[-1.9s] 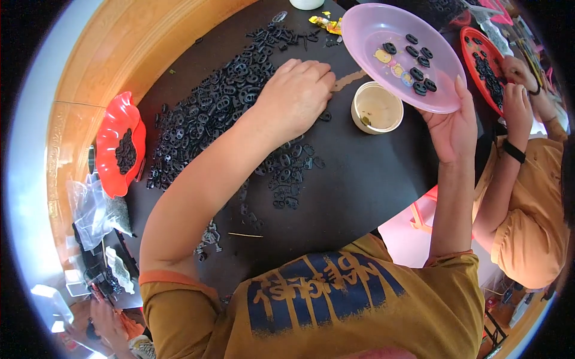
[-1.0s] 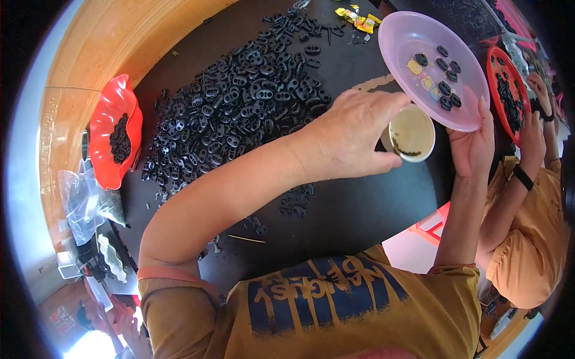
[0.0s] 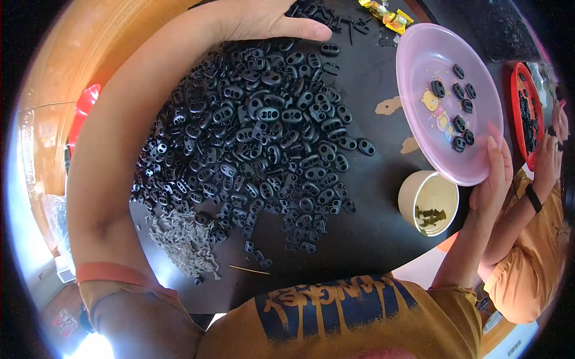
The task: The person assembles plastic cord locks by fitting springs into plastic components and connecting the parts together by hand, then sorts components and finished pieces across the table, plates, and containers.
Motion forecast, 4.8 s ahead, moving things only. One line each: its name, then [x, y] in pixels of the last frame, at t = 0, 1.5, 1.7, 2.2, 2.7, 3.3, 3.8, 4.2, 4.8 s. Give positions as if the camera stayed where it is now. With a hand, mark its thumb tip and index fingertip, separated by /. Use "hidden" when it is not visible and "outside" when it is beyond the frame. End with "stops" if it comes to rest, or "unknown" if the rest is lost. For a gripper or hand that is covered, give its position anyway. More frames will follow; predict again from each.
pink plastic plate: [449, 103] [449, 112] [450, 115] [448, 113] [448, 114] [447, 112] [446, 114] [443, 114] [442, 116]
black plastic cord lock piece: hidden hidden hidden [261, 9] [270, 11] [286, 42] [290, 89] hidden hidden
left hand: [336, 35]/outside [275, 17]/outside [261, 2]/outside [248, 15]/[249, 8] [259, 18]/[258, 11] [268, 43]/[264, 49] [253, 95]/[269, 73] [323, 82]/[342, 55] [349, 59]/[363, 44]

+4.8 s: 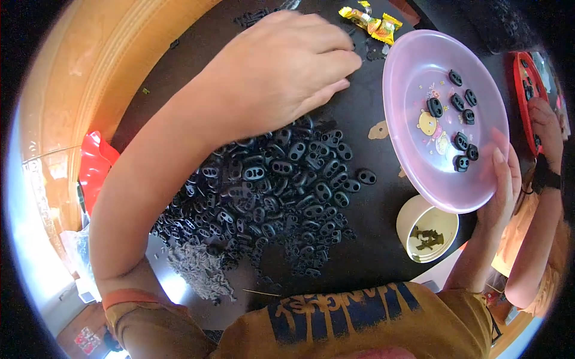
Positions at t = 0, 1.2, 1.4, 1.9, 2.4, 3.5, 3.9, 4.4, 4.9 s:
pink plastic plate: [446, 121] [439, 122] [440, 123] [441, 123] [442, 122] [442, 123] [437, 125] [433, 124] [432, 123]
torn yellow candy wrapper: [358, 16] [358, 16] [358, 16] [358, 16] [358, 16] [358, 16] [358, 16] [367, 22] [382, 33]
flat black cord lock insert: hidden hidden hidden [367, 65] [373, 92] hidden hidden hidden hidden
left hand: [335, 82]/[348, 61] [334, 31]/[325, 29] [351, 36]/[343, 34] [353, 57]/[360, 50] [352, 92]/[367, 68] [323, 29]/outside [344, 23]/outside [357, 26]/[352, 20] [377, 34]/[381, 24]

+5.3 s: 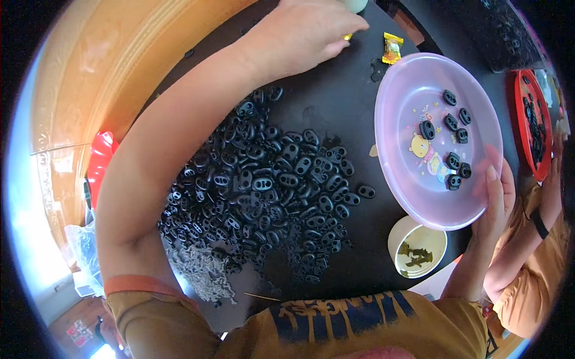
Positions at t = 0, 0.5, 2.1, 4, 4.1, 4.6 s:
pink plastic plate: [438, 141] [441, 140] [450, 115] [375, 258] stops
torn yellow candy wrapper: [348, 37] [303, 17] hidden hidden hidden hidden
left hand: [346, 41]/[360, 29] [268, 49]/[247, 1] unknown
right hand: [491, 170]/[486, 150] [491, 168]/[489, 148] [505, 150]/[493, 136] [321, 300]/[311, 299] [320, 301]/[309, 300] [303, 321]/[295, 317]

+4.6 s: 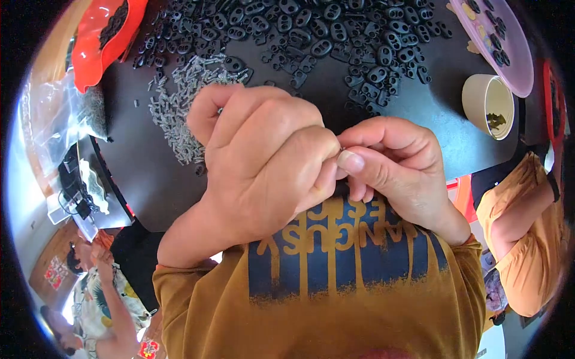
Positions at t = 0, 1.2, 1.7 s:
black oval cord lock shell: hidden [345, 64] [332, 61]
left hand: [318, 148]/[320, 149] [314, 63]/[323, 55] [315, 71]/[322, 58]
right hand: [350, 158]/[334, 153] [384, 168]/[386, 162] [386, 176]/[392, 173]

